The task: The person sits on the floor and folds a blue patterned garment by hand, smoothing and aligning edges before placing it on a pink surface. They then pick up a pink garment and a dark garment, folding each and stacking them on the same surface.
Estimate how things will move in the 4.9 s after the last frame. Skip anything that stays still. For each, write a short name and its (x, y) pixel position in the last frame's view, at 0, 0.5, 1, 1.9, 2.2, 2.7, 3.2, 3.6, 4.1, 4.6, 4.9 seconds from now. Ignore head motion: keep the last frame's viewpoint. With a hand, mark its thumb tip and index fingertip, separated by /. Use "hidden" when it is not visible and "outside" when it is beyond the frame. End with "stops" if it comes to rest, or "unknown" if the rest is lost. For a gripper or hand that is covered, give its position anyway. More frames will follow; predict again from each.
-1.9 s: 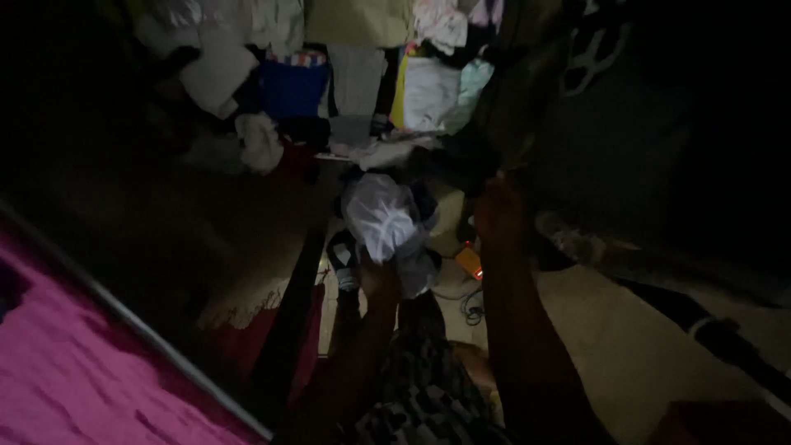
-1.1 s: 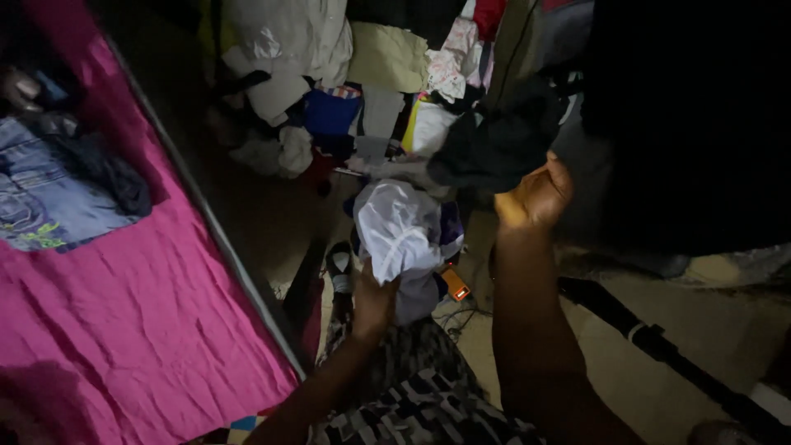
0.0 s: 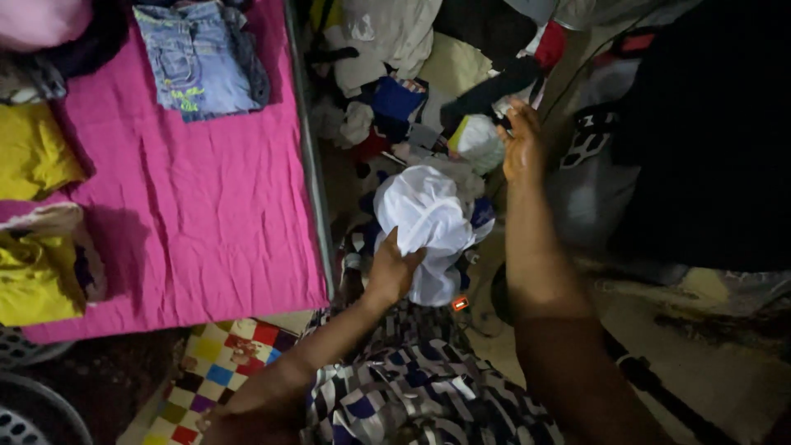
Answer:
blue sequined dress with white lining: (426, 225) (450, 226) (458, 244) (444, 259) (441, 304) (444, 312) (440, 278) (435, 261) (475, 256) (485, 230) (484, 235)
dark garment: (488, 94) (445, 116) hidden hidden hidden hidden hidden hidden hidden hidden hidden
left hand: (425, 249)/(410, 228) (438, 247)/(432, 218) (424, 235)/(423, 209) (433, 219)/(428, 175) (454, 307)/(452, 225) (405, 358)/(438, 306) (398, 234)/(418, 228) (375, 201)/(407, 199) (410, 210)/(445, 198) (387, 263)/(371, 196) (411, 296)/(384, 209)
right hand: (517, 115)/(517, 104) (517, 213)/(487, 204) (506, 235)/(499, 205) (516, 235)/(512, 191) (520, 275)/(506, 232) (506, 282)/(509, 247) (529, 285)/(525, 249) (573, 312)/(556, 268) (527, 252)/(533, 204) (559, 213)/(559, 165) (635, 276)/(614, 219)

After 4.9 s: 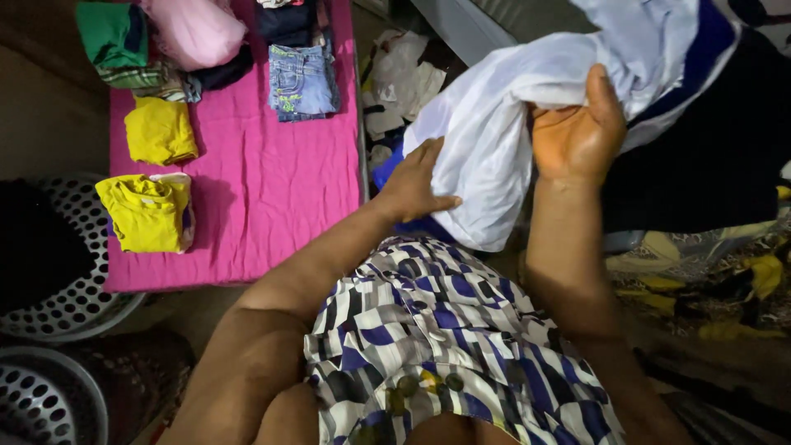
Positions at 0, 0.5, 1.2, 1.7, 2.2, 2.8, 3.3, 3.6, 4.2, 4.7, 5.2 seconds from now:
blue sequined dress with white lining: (513, 111) (535, 97) (475, 140) (462, 138) (475, 150) (471, 154) (452, 141) (449, 140) (454, 151) (490, 151) (510, 150)
left hand: (457, 203)/(439, 136) (399, 131)/(401, 128) (470, 64)/(479, 69) (465, 61)/(477, 64) (462, 178)/(463, 117) (429, 113)/(447, 117) (414, 103)/(435, 104) (412, 107)/(435, 110) (399, 105)/(417, 109) (440, 141)/(429, 123) (404, 134)/(404, 139)
right hand: (600, 76)/(584, 54) (678, 84)/(661, 57) (526, 153)/(517, 149) (501, 157)/(503, 129) (527, 137)/(513, 115) (543, 142)/(531, 123) (455, 164)/(497, 109) (463, 157)/(466, 146) (520, 151)/(508, 128) (604, 118)/(587, 92) (660, 112)/(644, 84)

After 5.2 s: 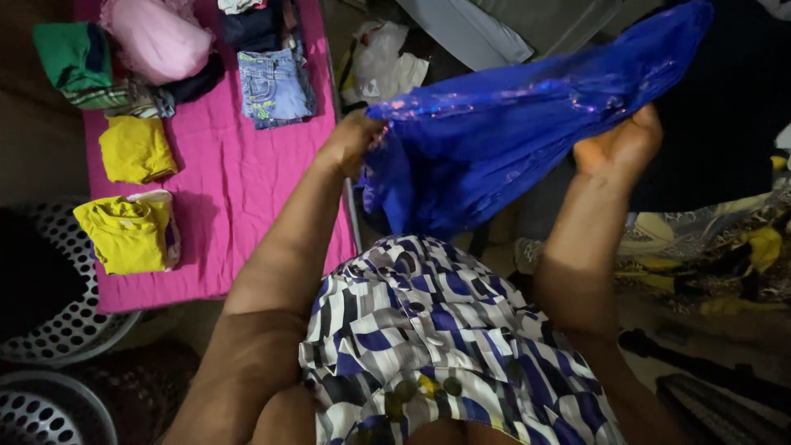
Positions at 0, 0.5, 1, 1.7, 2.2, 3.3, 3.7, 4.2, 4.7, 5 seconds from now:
blue sequined dress with white lining: (494, 136) (446, 153) (427, 129) (464, 141) (472, 142) (427, 122) (428, 120) (417, 133) (427, 142) (439, 143)
left hand: (387, 128)/(388, 133) (439, 78)/(453, 84) (391, 24)/(405, 32) (432, 181)/(426, 128) (405, 127)/(417, 103) (390, 42)/(407, 45) (391, 57)/(406, 55) (388, 69)/(402, 68) (392, 70)/(404, 83) (402, 75)/(398, 95)
right hand: (641, 87)/(623, 59) (533, 133)/(548, 112) (472, 144)/(466, 132) (534, 108)/(520, 90) (540, 114)/(527, 100) (435, 152)/(446, 126) (452, 140)/(438, 127) (445, 145)/(464, 99) (506, 106)/(501, 91) (530, 96)/(528, 83)

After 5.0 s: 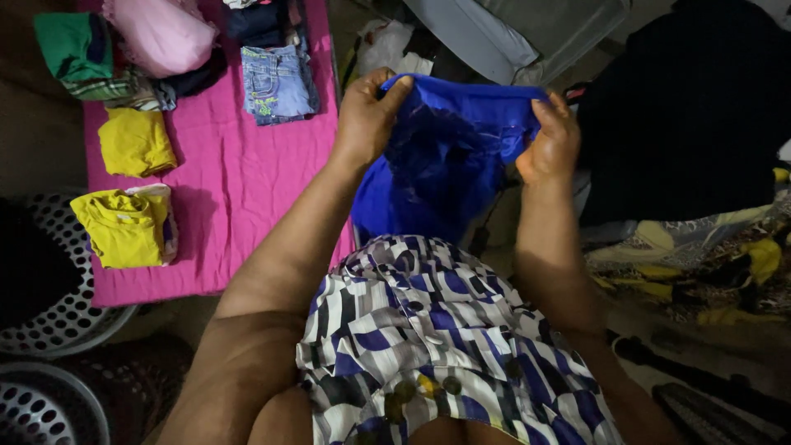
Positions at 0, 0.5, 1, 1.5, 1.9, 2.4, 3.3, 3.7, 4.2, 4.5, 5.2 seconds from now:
blue sequined dress with white lining: (445, 148) (465, 161) (472, 154) (461, 146) (462, 146) (482, 150) (461, 147) (425, 148) (441, 158) (453, 172) (433, 144)
left hand: (410, 80)/(405, 100) (408, 132)/(403, 112) (399, 81)/(399, 96) (401, 69)/(405, 87) (394, 84)/(389, 90) (445, 178)/(440, 146) (408, 112)/(419, 104) (424, 111)/(435, 116) (430, 130)/(438, 133) (436, 140)/(451, 145) (424, 97)/(434, 114)
right hand: (538, 103)/(535, 90) (566, 94)/(555, 85) (583, 87)/(565, 85) (582, 87)/(558, 81) (563, 78)/(541, 75) (570, 71)/(545, 64) (598, 104)/(579, 93) (461, 154)/(476, 126) (517, 132)/(512, 133) (520, 131)/(517, 127) (465, 150)/(470, 132)

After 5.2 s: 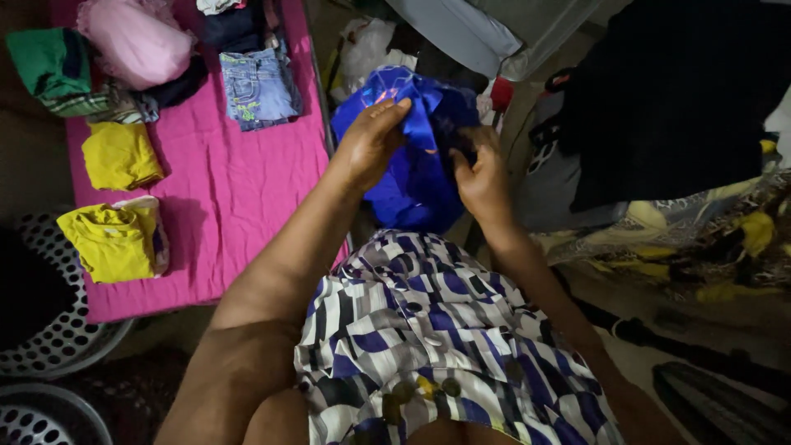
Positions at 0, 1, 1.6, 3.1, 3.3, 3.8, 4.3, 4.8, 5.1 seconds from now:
blue sequined dress with white lining: (418, 148) (425, 166) (435, 164) (393, 181) (392, 168) (380, 154) (380, 164) (394, 164) (399, 157)
left hand: (406, 102)/(417, 119) (339, 86)/(343, 81) (354, 122)/(357, 120) (302, 355)/(297, 355) (285, 362)/(283, 359) (280, 359)/(283, 348) (311, 222)/(311, 207) (369, 171)/(365, 141) (355, 163)/(351, 150)
right hand: (450, 152)/(454, 135) (500, 136)/(487, 119) (501, 134)/(496, 124) (448, 132)/(438, 117) (440, 115)/(431, 102) (439, 108)/(435, 94) (440, 112)/(434, 94) (447, 118)/(442, 106) (465, 109)/(460, 93)

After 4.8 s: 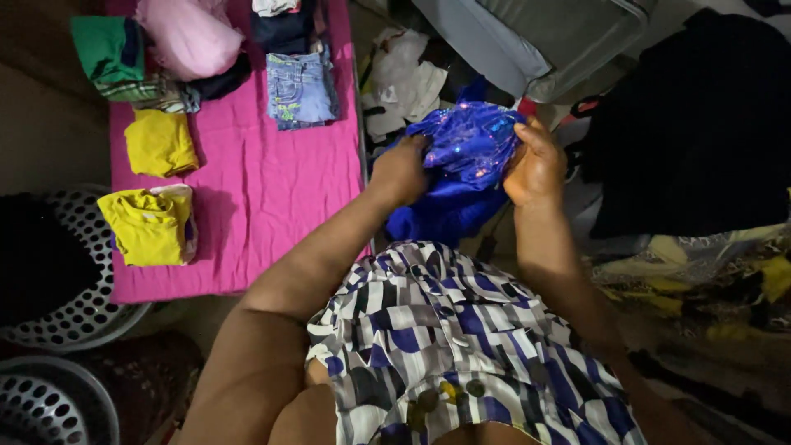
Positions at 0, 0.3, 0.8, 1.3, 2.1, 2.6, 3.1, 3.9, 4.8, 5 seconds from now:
blue sequined dress with white lining: (457, 167) (462, 161) (461, 153) (469, 157) (451, 143) (454, 149) (467, 153) (458, 154) (473, 157) (470, 158)
left hand: (427, 172)/(426, 142) (413, 163)/(409, 150) (427, 146)/(405, 134) (424, 111)/(419, 107) (442, 89)/(470, 84) (443, 116)/(447, 117) (447, 116)/(439, 126) (450, 122)/(439, 128) (438, 116)/(434, 125) (451, 113)/(444, 125)
right hand: (522, 125)/(518, 114) (541, 118)/(537, 102) (542, 106)/(544, 100) (537, 115)/(534, 107) (514, 137)/(500, 133) (508, 135)/(496, 124) (541, 133)/(527, 118) (514, 142)/(512, 138) (579, 138)/(581, 114) (608, 133)/(610, 116)

